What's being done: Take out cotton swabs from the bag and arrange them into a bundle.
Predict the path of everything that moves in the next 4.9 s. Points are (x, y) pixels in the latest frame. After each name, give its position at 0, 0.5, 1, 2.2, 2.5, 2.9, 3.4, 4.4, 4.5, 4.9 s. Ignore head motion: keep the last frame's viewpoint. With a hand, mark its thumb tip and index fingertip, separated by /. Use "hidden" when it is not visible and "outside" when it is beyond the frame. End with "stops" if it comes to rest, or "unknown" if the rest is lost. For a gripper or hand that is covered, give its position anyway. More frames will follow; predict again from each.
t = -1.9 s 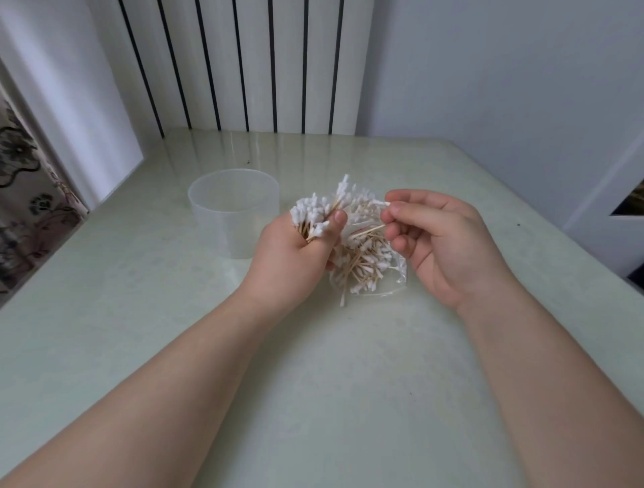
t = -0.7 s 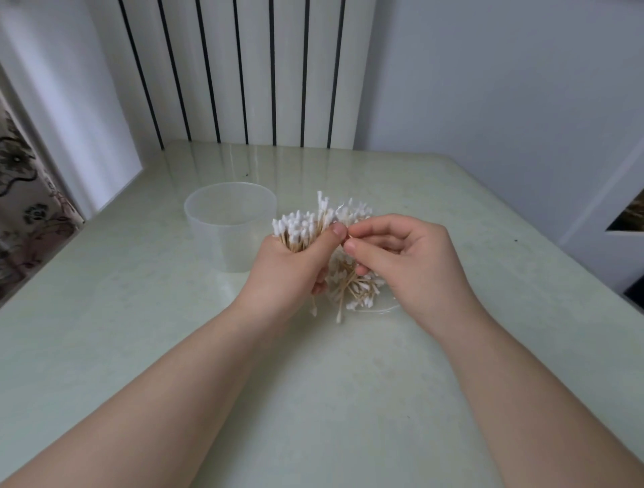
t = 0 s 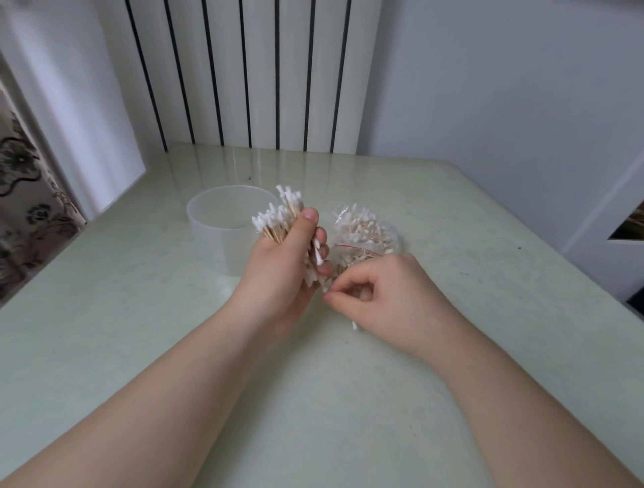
large bundle of cotton swabs: (290, 233) (291, 232) (325, 253) (323, 261) (328, 262) (337, 273) (312, 251) (314, 258) (315, 258) (307, 255)
few wooden cotton swabs: hidden hidden hidden hidden hidden hidden hidden (368, 270) (371, 266) (381, 250)
left hand: (315, 211)/(318, 227) (332, 216)/(327, 233) (355, 246)/(358, 272) (354, 250)/(354, 266) (362, 258)/(368, 270) (370, 271)/(378, 276) (345, 241)/(340, 258) (340, 249)/(345, 264) (340, 250)/(345, 264) (330, 245)/(339, 263)
right hand: (325, 295)/(330, 303) (353, 260)/(360, 277) (360, 250)/(359, 205) (320, 309)/(330, 223) (325, 314)/(333, 221) (324, 323)/(326, 229) (335, 298)/(337, 215) (372, 274)/(372, 274) (373, 269)/(375, 270) (382, 253)/(388, 255)

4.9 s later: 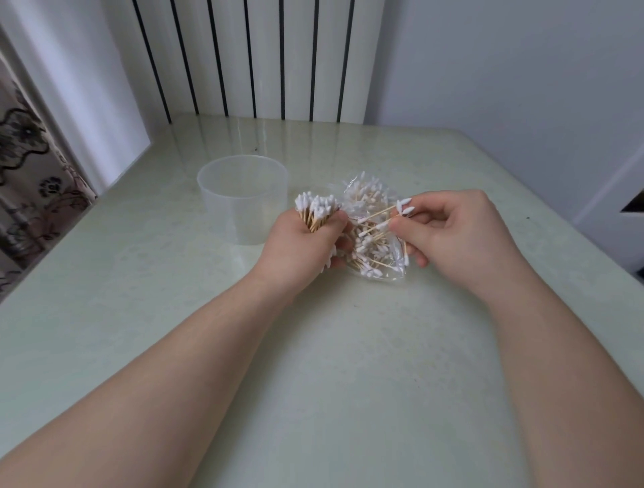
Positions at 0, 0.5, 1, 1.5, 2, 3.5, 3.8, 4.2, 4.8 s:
large bundle of cotton swabs: (317, 223) (342, 229) (340, 233) (328, 228) (332, 230) (334, 231) (314, 212) (298, 208) (326, 219)
few wooden cotton swabs: (390, 217) (380, 223) (394, 211) (387, 225) (397, 209) (372, 214) (350, 244) (352, 235) hidden
left hand: (339, 213)/(348, 231) (366, 222)/(378, 235) (354, 237)/(353, 253) (358, 223)/(370, 232) (353, 235)/(359, 246) (366, 231)/(361, 244) (350, 206)/(353, 212) (327, 193)/(334, 200) (364, 212)/(359, 224)
right hand: (391, 221)/(397, 222) (377, 227)/(377, 223) (394, 210)/(390, 203) (386, 222)/(382, 218) (390, 211)/(392, 191) (386, 200)/(376, 189) (361, 250)/(346, 247) (367, 244)/(364, 248) (352, 242)/(362, 177)

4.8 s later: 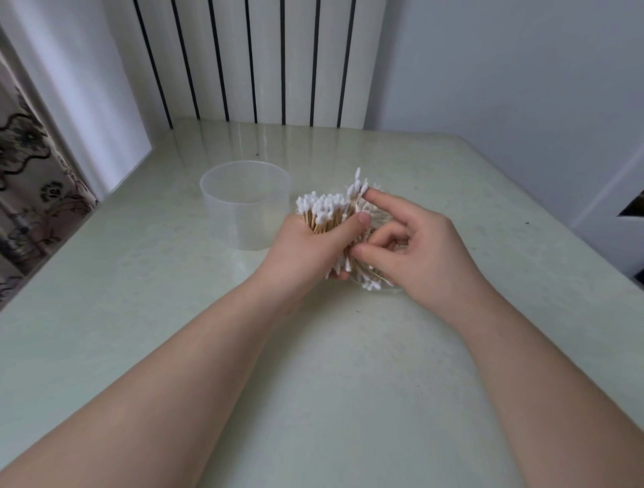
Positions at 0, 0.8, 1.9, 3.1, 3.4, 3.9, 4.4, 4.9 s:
large bundle of cotton swabs: (329, 224) (342, 245) (340, 239) (326, 234) (322, 231) (322, 232) (318, 230) (331, 236)
small bunch of cotton swabs: hidden hidden hidden (378, 243) (380, 234) (384, 234) (395, 217) (388, 238)
left hand: (366, 218)/(362, 230) (373, 255)/(381, 248) (375, 238)/(377, 243) (358, 224)/(357, 247) (353, 223)/(355, 237) (355, 222)/(355, 231) (348, 222)/(350, 239) (362, 227)/(366, 234)
right hand: (355, 248)/(365, 184) (346, 278)/(351, 194) (341, 279)/(343, 207) (366, 250)/(358, 235) (381, 239)/(377, 226) (373, 233)/(360, 220) (391, 215)/(387, 210) (375, 240)/(363, 224)

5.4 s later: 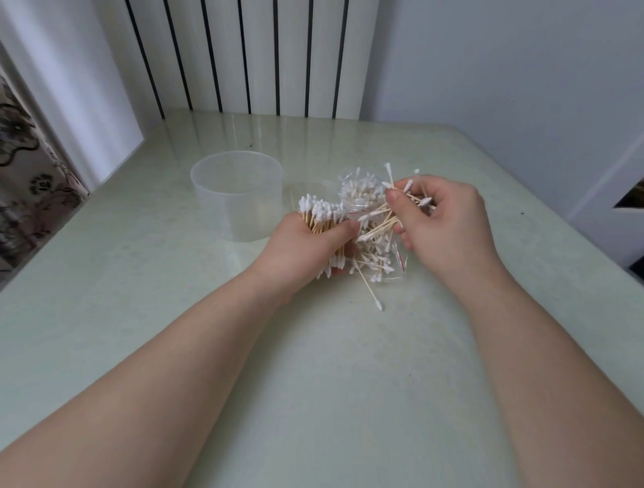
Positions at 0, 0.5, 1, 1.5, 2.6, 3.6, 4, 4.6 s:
large bundle of cotton swabs: (324, 229) (319, 221) (320, 222) (314, 222) (304, 208) (320, 226) (332, 233) (314, 216)
small bunch of cotton swabs: (392, 209) (395, 197) (391, 201) (396, 198) (402, 197) (391, 203) (381, 200) (372, 197)
left hand: (354, 223)/(352, 237) (351, 211)/(361, 215) (358, 219)/(365, 213) (352, 233)/(349, 232) (339, 202)/(339, 206) (354, 229)/(351, 233) (360, 239)/(361, 242) (354, 204)/(353, 208)
right hand: (393, 188)/(391, 197) (395, 185)/(392, 188) (387, 189)/(388, 192) (393, 192)/(396, 188) (404, 193)/(404, 189) (389, 194)/(388, 192) (377, 199)/(374, 195) (370, 200)/(356, 195)

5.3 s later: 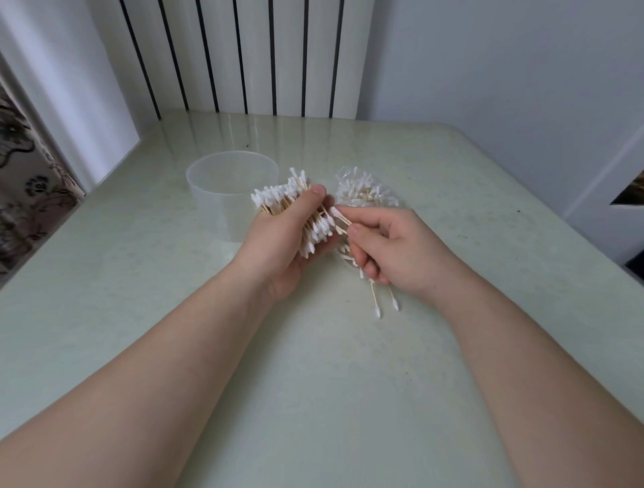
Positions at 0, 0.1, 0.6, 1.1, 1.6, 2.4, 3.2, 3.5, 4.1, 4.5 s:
large bundle of cotton swabs: (295, 209) (288, 206) (312, 216) (309, 213) (314, 218) (311, 212) (311, 222) (310, 222) (308, 222) (320, 220)
small bunch of cotton swabs: (346, 223) (351, 217) (357, 208) (356, 217) hidden hidden hidden hidden hidden hidden
few wooden cotton swabs: hidden hidden hidden hidden hidden hidden (391, 253) (403, 239) (395, 215) (382, 226)
left hand: (326, 190)/(328, 198) (319, 187)/(323, 193) (357, 205)/(354, 207) (346, 197)/(352, 212) (350, 212)/(352, 218) (348, 207)/(344, 212) (344, 220)/(345, 228) (342, 223)/(346, 232) (343, 221)/(340, 227) (348, 213)/(343, 214)
right hand: (352, 224)/(330, 201) (361, 216)/(336, 200) (370, 209)/(360, 172) (346, 220)/(341, 202) (324, 275)/(337, 178) (330, 270)/(342, 201) (384, 253)/(370, 252) (394, 240)/(379, 235) (400, 207)/(391, 196) (384, 217)/(371, 211)

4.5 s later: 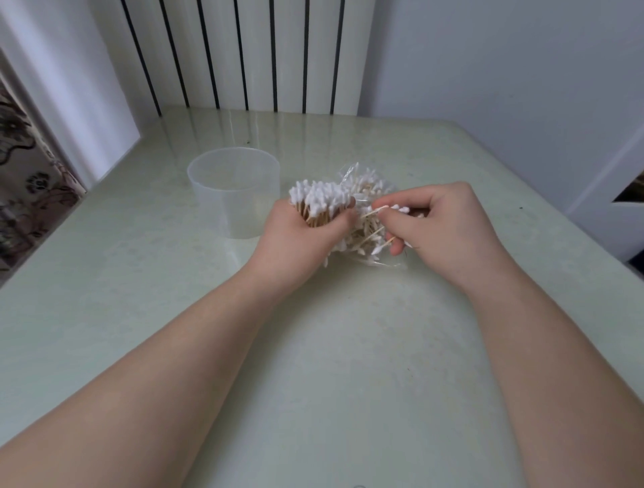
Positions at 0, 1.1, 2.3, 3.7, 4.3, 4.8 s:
large bundle of cotton swabs: (321, 216) (302, 202) (325, 222) (333, 231) (325, 218) (317, 215)
few wooden cotton swabs: (383, 221) (373, 223) (390, 202) (375, 222) hidden hidden
left hand: (349, 209)/(345, 210) (337, 194)/(337, 202) (354, 230)/(351, 239) (367, 243)/(370, 243) (358, 220)/(364, 220) (354, 210)/(356, 211)
right hand: (386, 213)/(373, 207) (374, 221)/(368, 212) (391, 193)/(395, 179) (375, 194)/(359, 188) (325, 262)/(357, 157) (324, 294)/(338, 173)

